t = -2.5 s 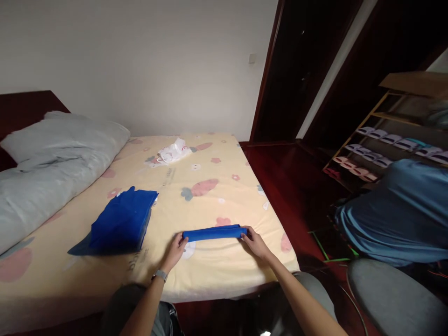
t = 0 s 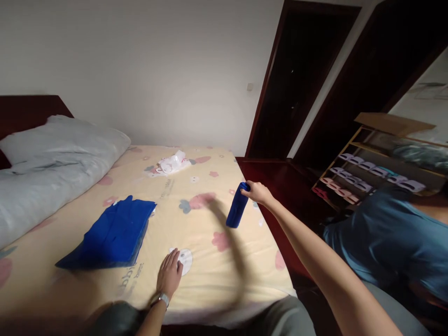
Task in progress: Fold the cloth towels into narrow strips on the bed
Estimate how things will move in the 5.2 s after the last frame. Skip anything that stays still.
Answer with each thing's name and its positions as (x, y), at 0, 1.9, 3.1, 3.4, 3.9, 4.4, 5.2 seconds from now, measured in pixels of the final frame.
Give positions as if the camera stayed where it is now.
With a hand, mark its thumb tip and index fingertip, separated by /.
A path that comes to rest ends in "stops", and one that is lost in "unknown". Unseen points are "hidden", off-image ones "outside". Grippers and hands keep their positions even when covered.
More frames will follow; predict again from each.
blue cloth towel: (237, 205) (247, 205) stops
blue cloth towel: (118, 231) (118, 230) (221, 287) (216, 224) (212, 253) (215, 255) (217, 271)
left hand: (180, 262)/(182, 251) (108, 233)/(116, 234) (153, 250)/(160, 241) (142, 210)/(146, 201) (145, 286)/(152, 278) (143, 289)/(148, 282) (166, 234)/(162, 236)
right hand: (242, 190)/(246, 188) (291, 295)/(288, 295) (284, 267)/(276, 259) (292, 219)/(287, 215) (282, 283)/(273, 279) (294, 279)/(286, 273) (270, 234)/(272, 236)

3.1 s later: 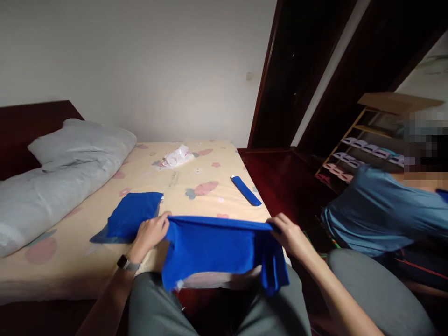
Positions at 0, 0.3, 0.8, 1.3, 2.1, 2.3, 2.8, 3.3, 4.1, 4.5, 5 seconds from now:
blue cloth towel: (221, 249) (215, 203) (214, 230) (217, 230) (220, 245) (218, 241) (217, 242) (219, 238) (216, 241) (211, 242) (204, 239)
left hand: (165, 223)/(170, 217) (154, 192)/(156, 186) (161, 255)/(166, 250) (159, 257)/(162, 253) (175, 217)/(171, 219) (170, 210)/(168, 212) (169, 213)/(169, 211) (170, 257)/(162, 247) (278, 266)/(279, 254) (287, 260)/(288, 258) (204, 252)/(202, 248)
right hand: (270, 231)/(265, 225) (278, 194)/(274, 192) (274, 250)/(266, 248) (284, 246)/(278, 243) (267, 214)/(268, 216) (269, 209)/(270, 210) (275, 227)/(277, 231) (288, 252)/(287, 255) (270, 213)/(269, 211) (267, 212)/(263, 209) (220, 200)/(217, 202)

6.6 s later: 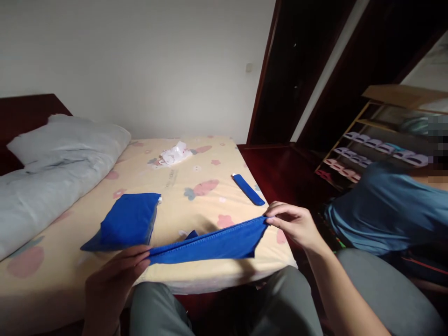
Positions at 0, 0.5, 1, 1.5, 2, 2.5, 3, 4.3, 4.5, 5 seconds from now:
blue cloth towel: (210, 244) (223, 240) (219, 230) (222, 235) (222, 241) stops
left hand: (146, 257)/(145, 255) (190, 197)/(189, 194) (195, 257)/(193, 258) (194, 261)/(191, 267) (192, 280)/(195, 269) (194, 278)/(200, 272) (195, 267)/(195, 263) (194, 265)/(194, 265) stops
right hand: (267, 220)/(266, 217) (253, 195)/(251, 192) (250, 246)/(250, 249) (258, 261)/(261, 269) (258, 277)/(252, 265) (261, 269)/(253, 265) (259, 261)/(254, 255) (259, 256)/(254, 253) (258, 256)/(254, 253) (256, 258)/(255, 259)

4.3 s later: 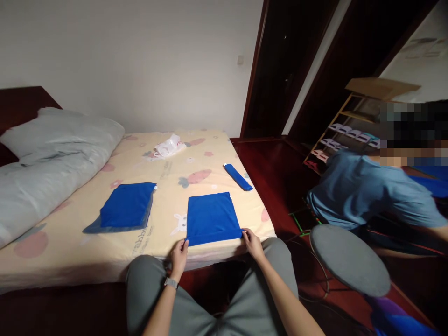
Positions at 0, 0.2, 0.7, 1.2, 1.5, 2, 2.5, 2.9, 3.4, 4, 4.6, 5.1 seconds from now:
left hand: (187, 241)/(187, 242) (187, 240)/(189, 242) (189, 242)/(189, 243) (187, 242)/(188, 244) (187, 242)/(187, 239) (207, 255)/(211, 240) (196, 254)/(197, 238) (188, 250)/(192, 239) (189, 246)/(192, 239) (188, 235)/(187, 233) (184, 238)/(184, 235) (186, 239)/(185, 238)
right hand: (243, 231)/(241, 229) (243, 231)/(240, 229) (241, 233)/(241, 235) (242, 233)/(242, 235) (243, 232)/(242, 231) (213, 254)/(210, 238) (232, 246)/(227, 232) (241, 243)/(233, 231) (243, 235)/(238, 229) (241, 229)/(238, 224) (241, 232)/(239, 228) (240, 230)/(237, 229)

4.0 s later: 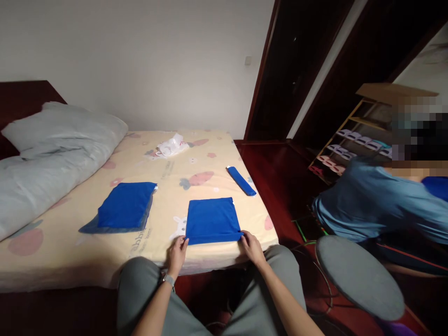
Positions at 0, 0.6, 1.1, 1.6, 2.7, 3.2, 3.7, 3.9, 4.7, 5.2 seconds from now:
left hand: (188, 240)/(186, 237) (183, 242)/(183, 240) (185, 244)/(184, 243) (184, 244)/(183, 240) (197, 253)/(197, 237) (186, 251)/(191, 240) (185, 247)/(187, 237) (185, 243)/(186, 236) (181, 245)/(183, 241) (186, 242)/(183, 236)
right hand: (243, 237)/(240, 231) (244, 239)/(241, 234) (242, 237)/(239, 236) (243, 240)/(242, 234) (233, 250)/(231, 235) (241, 246)/(235, 234) (242, 240)/(240, 232) (242, 237)/(239, 232) (243, 239)/(239, 237) (240, 235)/(238, 232)

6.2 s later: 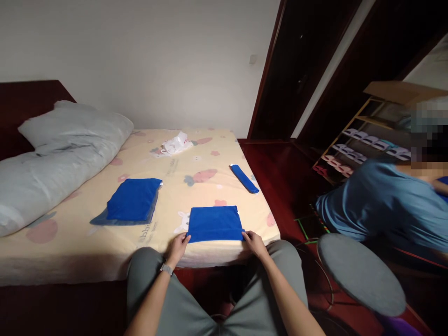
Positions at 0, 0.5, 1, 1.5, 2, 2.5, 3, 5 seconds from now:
left hand: (189, 235)/(189, 233) (189, 235)/(188, 233) (209, 247)/(212, 232) (203, 246)/(203, 230) (190, 242)/(197, 233) (185, 239)/(190, 230) (189, 239)/(193, 231) (192, 233)/(190, 230)
right hand: (243, 232)/(243, 237) (242, 232)/(245, 238) (225, 243)/(222, 230) (224, 244)/(222, 230) (245, 242)/(237, 229) (244, 235)/(240, 227) (244, 236)/(239, 229) (244, 229)/(244, 234)

